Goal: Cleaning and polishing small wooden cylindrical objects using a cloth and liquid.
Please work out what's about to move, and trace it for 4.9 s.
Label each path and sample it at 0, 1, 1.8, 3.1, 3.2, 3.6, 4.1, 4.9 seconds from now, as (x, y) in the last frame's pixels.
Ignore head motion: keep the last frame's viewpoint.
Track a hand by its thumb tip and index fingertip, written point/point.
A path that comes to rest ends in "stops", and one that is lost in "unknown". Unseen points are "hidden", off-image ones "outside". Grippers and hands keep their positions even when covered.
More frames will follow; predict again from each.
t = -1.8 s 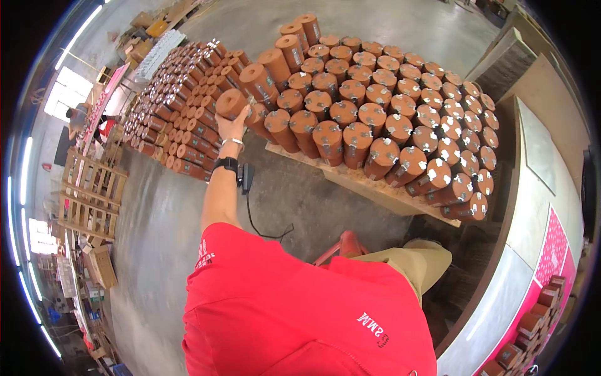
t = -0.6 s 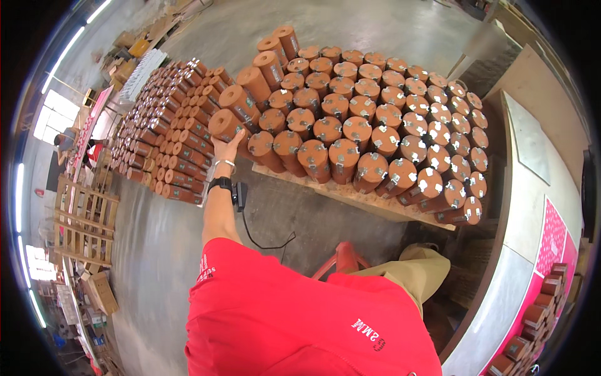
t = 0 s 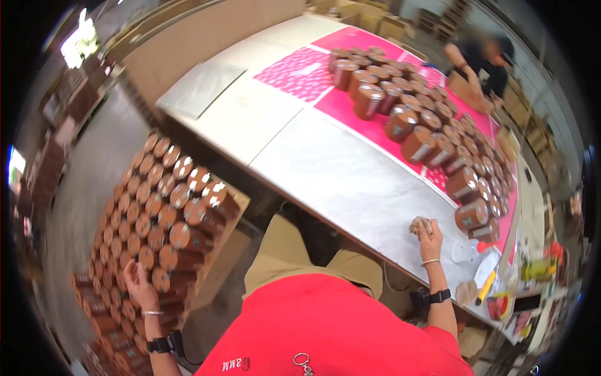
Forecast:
brown wooden cylinder with metal fittings: (368, 101) (362, 115) (375, 203) stops
crumpled beige cloth: (420, 226) (422, 259) (391, 198) (421, 215) (409, 222) (382, 210) (409, 197) (416, 212)
left hand: (138, 266)/(133, 260) (370, 127)/(351, 105) (376, 228)/(371, 184) (381, 226)/(376, 184) stops
right hand: (421, 223)/(423, 227) (422, 256)/(422, 257) (390, 200)/(393, 196) (417, 215)/(420, 212) (406, 222)/(410, 218) (380, 215)/(383, 209) (404, 196)/(409, 191) (416, 210)/(416, 206)

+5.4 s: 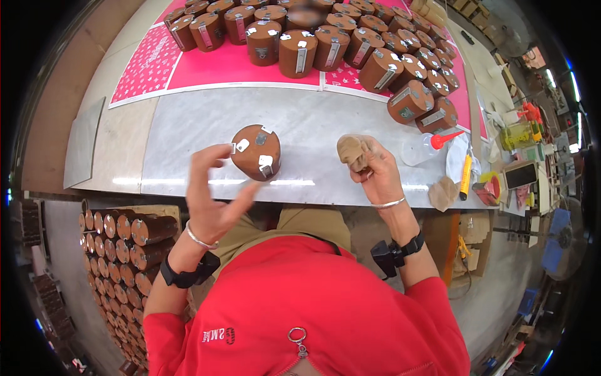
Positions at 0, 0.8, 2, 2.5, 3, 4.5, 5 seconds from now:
crumpled beige cloth: (353, 152) (367, 165) (375, 174) (373, 173) (391, 170) (423, 189) (418, 190)
clear squeeze bottle with red nozzle: (419, 149) (419, 149) (419, 149) (419, 149) (419, 149) (406, 131) (410, 127)
left hand: (252, 185)/(226, 143) (359, 142)/(354, 138) (365, 164)/(362, 151) (375, 164)/(375, 152) (385, 170)/(379, 169) (375, 129)/(411, 120) (381, 121)/(413, 117)
right hand: (365, 139)/(350, 136) (385, 165)/(373, 166) (389, 169)/(392, 146) (374, 190)/(376, 171) (395, 166)/(400, 155) (432, 186)/(420, 178) (428, 186)/(417, 177)

